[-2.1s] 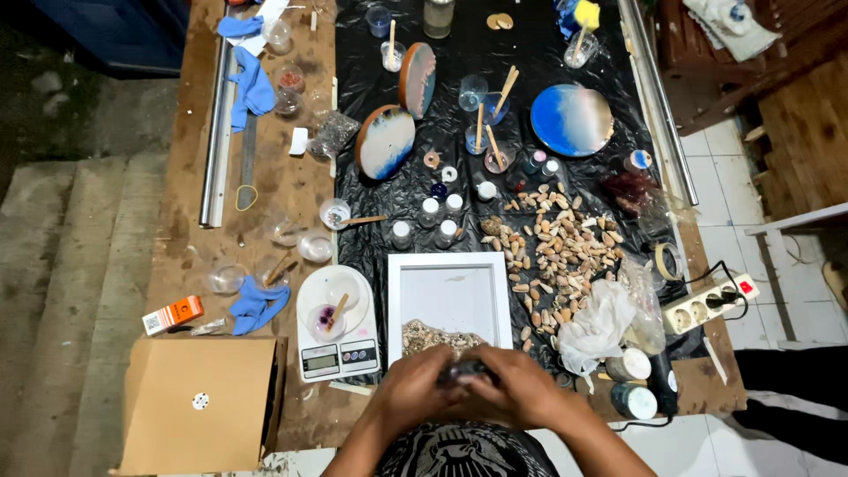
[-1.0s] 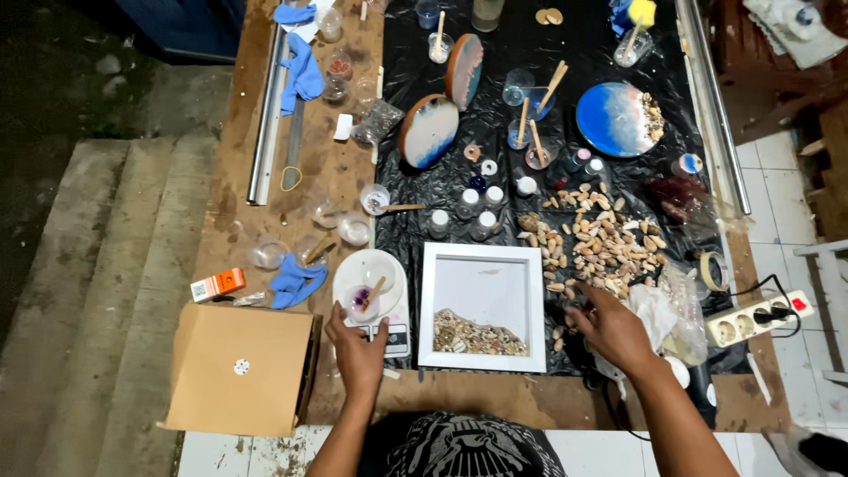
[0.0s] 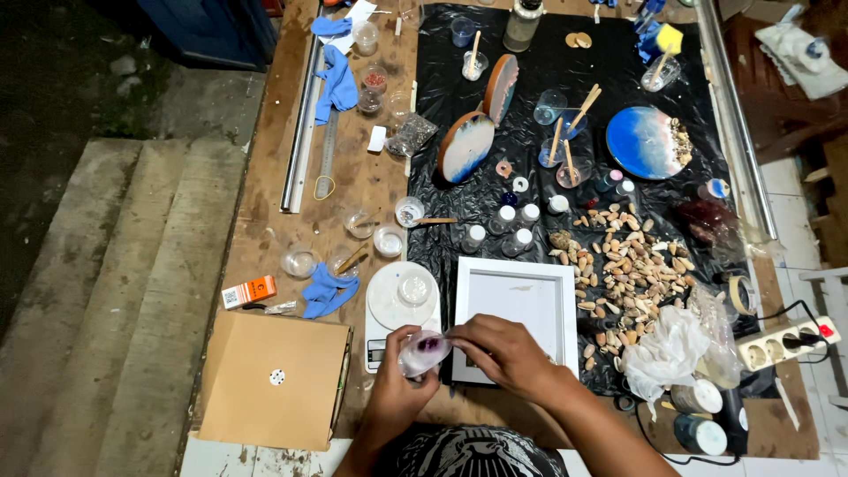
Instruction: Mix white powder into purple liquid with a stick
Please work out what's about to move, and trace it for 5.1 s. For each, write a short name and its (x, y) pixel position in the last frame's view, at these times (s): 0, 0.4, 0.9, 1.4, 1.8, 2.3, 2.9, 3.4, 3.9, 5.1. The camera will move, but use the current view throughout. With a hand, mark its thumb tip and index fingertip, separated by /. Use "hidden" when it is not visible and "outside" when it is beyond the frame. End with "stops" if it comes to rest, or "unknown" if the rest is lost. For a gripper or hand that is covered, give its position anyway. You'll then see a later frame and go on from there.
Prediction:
clear plastic cup of purple liquid: (421, 352) (439, 363) (446, 371) (452, 378) (459, 379) (463, 380) stops
wooden stirring stick: (444, 341) (466, 362) (475, 375) (483, 385) (488, 386) (493, 384) (490, 399) (489, 401) (493, 401) (502, 397)
left hand: (436, 373)/(419, 331) (448, 385)/(440, 338) (456, 395)/(448, 343) (459, 404)/(453, 346) (476, 404)/(456, 343) (480, 405)/(461, 346) (473, 410)/(464, 347) (471, 407)/(464, 346) (481, 404)/(465, 345) (472, 403)/(463, 345)
right hand: (456, 348)/(445, 336) (483, 363)/(479, 356) (490, 375)/(487, 370) (500, 386)/(495, 383) (501, 389)/(489, 380) (507, 386)/(495, 379) (502, 405)/(489, 397) (499, 406)/(485, 396) (508, 398)/(498, 396) (520, 401)/(508, 396)

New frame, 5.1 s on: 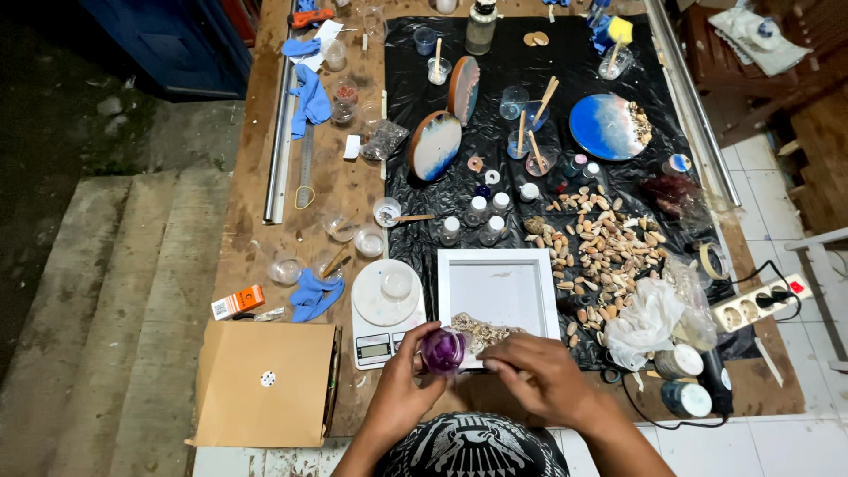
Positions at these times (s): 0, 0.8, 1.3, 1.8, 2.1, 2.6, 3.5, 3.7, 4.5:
wooden stirring stick: (470, 360) (486, 356) (485, 364) (486, 353) (481, 342) (484, 340) (484, 344) (475, 361) (487, 347)
left hand: (452, 378)/(441, 325) (452, 380)/(442, 327) (453, 384)/(444, 328) (459, 383)/(449, 329) (464, 383)/(452, 330) (462, 380)/(452, 329) (468, 383)/(454, 332) (458, 387)/(452, 329) (468, 385)/(454, 331)
right hand: (493, 367)/(482, 364) (524, 367)/(516, 366) (513, 369)/(500, 365) (504, 354)/(497, 355) (506, 350)/(499, 324) (505, 359)/(507, 311) (502, 350)/(492, 345) (490, 368)/(477, 360) (504, 353)/(496, 346)

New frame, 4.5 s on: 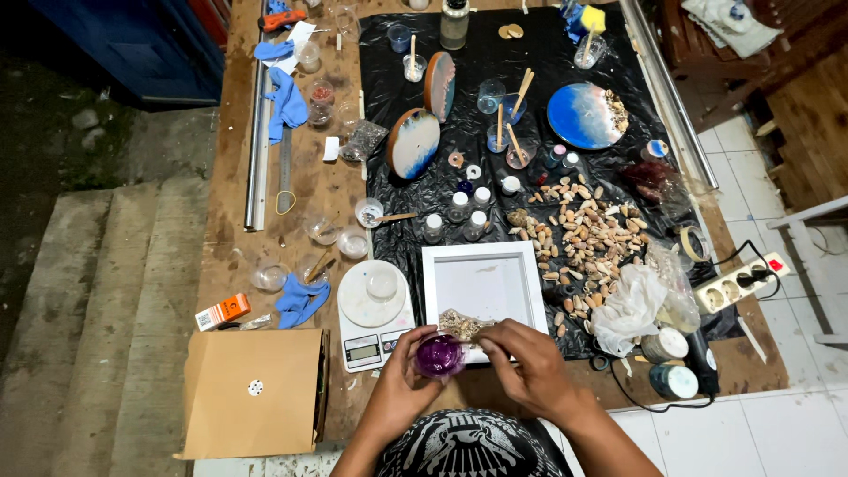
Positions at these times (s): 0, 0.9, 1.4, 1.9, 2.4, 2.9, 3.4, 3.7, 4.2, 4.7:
clear plastic cup of purple liquid: (440, 356) (411, 378) (387, 345) (370, 320) stops
wooden stirring stick: (466, 343) (427, 367) (404, 326) (379, 301) stops
small jar of white powder: (662, 346) (662, 346) (667, 343) (668, 344) (670, 338) (515, 335) (411, 366) (390, 382) (376, 394) (351, 389)
round white jar lid: (673, 343) (673, 343) (673, 340) (675, 341) (680, 341) (523, 335) (423, 362) (387, 381) (372, 393) (384, 371)
left hand: (452, 382)/(436, 329) (416, 395)/(406, 360) (405, 356)/(380, 328) (385, 331)/(356, 307) (383, 338)/(347, 310) (407, 384)/(409, 356) (395, 343)/(427, 348) (376, 352)/(392, 349) (363, 363)/(375, 357) (337, 370)/(366, 369)
right hand: (486, 348)/(477, 341) (609, 322)/(605, 314) (657, 349)/(687, 334) (660, 349)/(687, 331) (657, 348)/(693, 327) (509, 363)/(521, 313) (421, 386)/(422, 342) (408, 402)/(372, 377) (378, 426)/(361, 391) (393, 391)/(383, 359)

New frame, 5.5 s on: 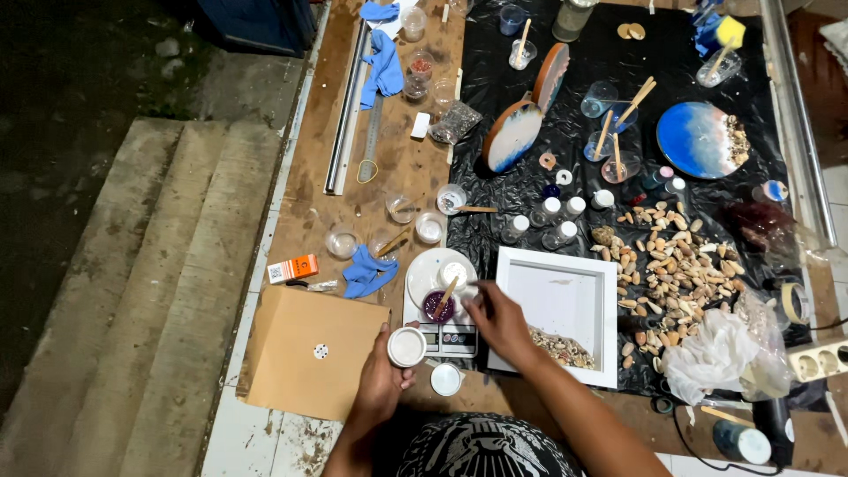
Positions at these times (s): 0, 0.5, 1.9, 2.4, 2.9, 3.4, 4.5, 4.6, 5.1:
wooden stirring stick: (447, 295) (453, 295) (465, 305) (477, 307) (465, 324) (449, 332) (451, 332) (451, 332) (470, 311)
small jar of white powder: (407, 347) (422, 345) (423, 345) (419, 342) (420, 334) (423, 335) (423, 335) (423, 335) (416, 337)
left hand: (385, 327)/(418, 325) (403, 322)/(432, 330) (406, 324)/(436, 329) (401, 321)/(428, 335) (395, 311)/(418, 331) (399, 311)/(417, 330) (399, 311)/(418, 326) (399, 311)/(419, 325) (392, 316)/(408, 341)
right hand: (466, 303)/(469, 287) (458, 293)/(457, 294) (490, 307)/(487, 303) (509, 310)/(508, 307) (506, 333)/(498, 322) (478, 342)/(472, 327) (485, 334)/(477, 327) (483, 335)/(477, 327) (508, 314)/(502, 310)

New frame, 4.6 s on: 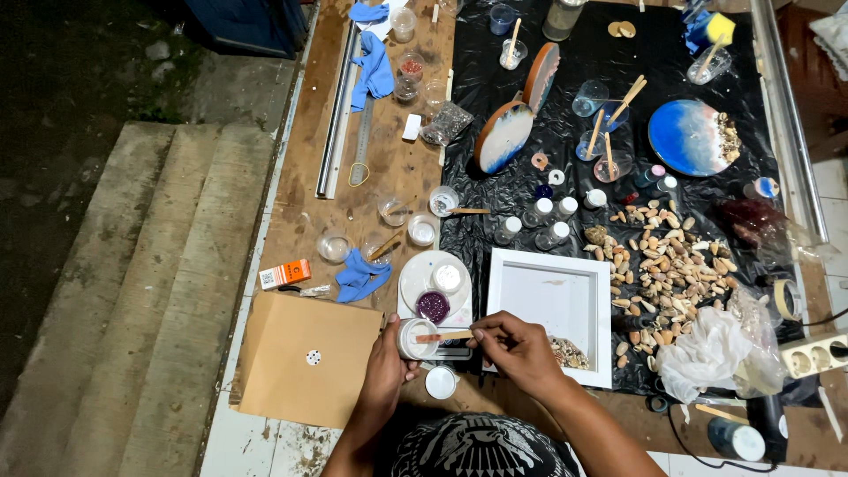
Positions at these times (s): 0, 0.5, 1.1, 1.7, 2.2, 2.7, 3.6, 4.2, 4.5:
wooden stirring stick: (445, 337) (464, 315) (450, 303) stops
small jar of white powder: (417, 339) (410, 341) (401, 349) (392, 358) (402, 378) (425, 388) stops
left hand: (393, 316)/(414, 329) (386, 320)/(403, 346) (377, 329)/(395, 343) (368, 338)/(389, 351) (375, 360)/(401, 362) (400, 367)/(414, 365) (410, 369)/(419, 360) (415, 373)/(424, 369) (419, 370)/(428, 368)
right hand: (478, 339)/(471, 331) (503, 317)/(496, 313) (464, 313)/(460, 303) (457, 359)/(453, 355) (440, 402)/(425, 366) (435, 421)/(426, 383) (431, 401)/(438, 378) stops

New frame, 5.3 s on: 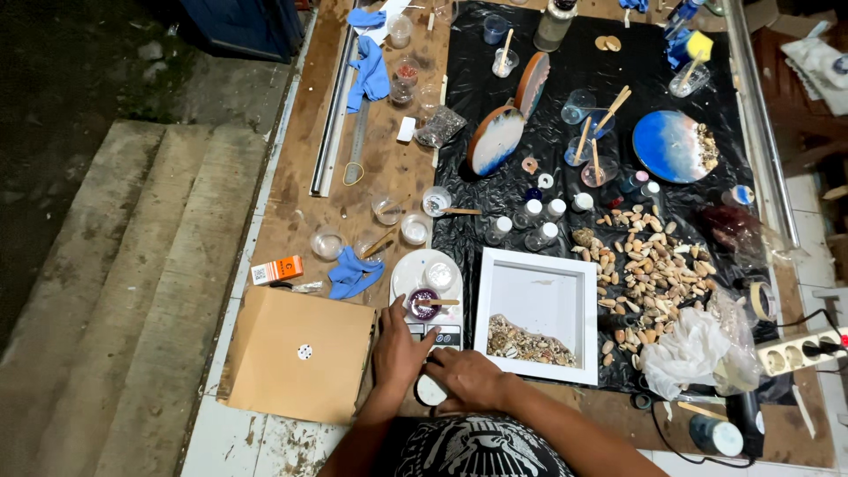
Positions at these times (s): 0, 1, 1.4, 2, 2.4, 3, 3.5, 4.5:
clear plastic cup of purple liquid: (423, 305) (422, 323) (434, 334) (448, 342) (458, 348) (465, 353) (471, 355) (551, 366)
wooden stirring stick: (440, 302) (450, 314) (463, 334) (477, 347) (478, 349) (490, 346) (493, 358) (584, 367)
left hand: (438, 328)/(402, 296) (439, 340)/(421, 303) (447, 356)/(432, 310) (464, 367)/(447, 317) (472, 376)/(459, 322) (475, 380)/(464, 325) (479, 383)/(471, 328) (564, 395)/(550, 337)
right hand: (440, 413)/(435, 376) (445, 319)/(438, 309) (462, 338)/(454, 335) (475, 353)/(465, 347) (482, 351)/(471, 344) (487, 358)/(477, 351) (499, 363)/(492, 358) (591, 373)/(578, 365)

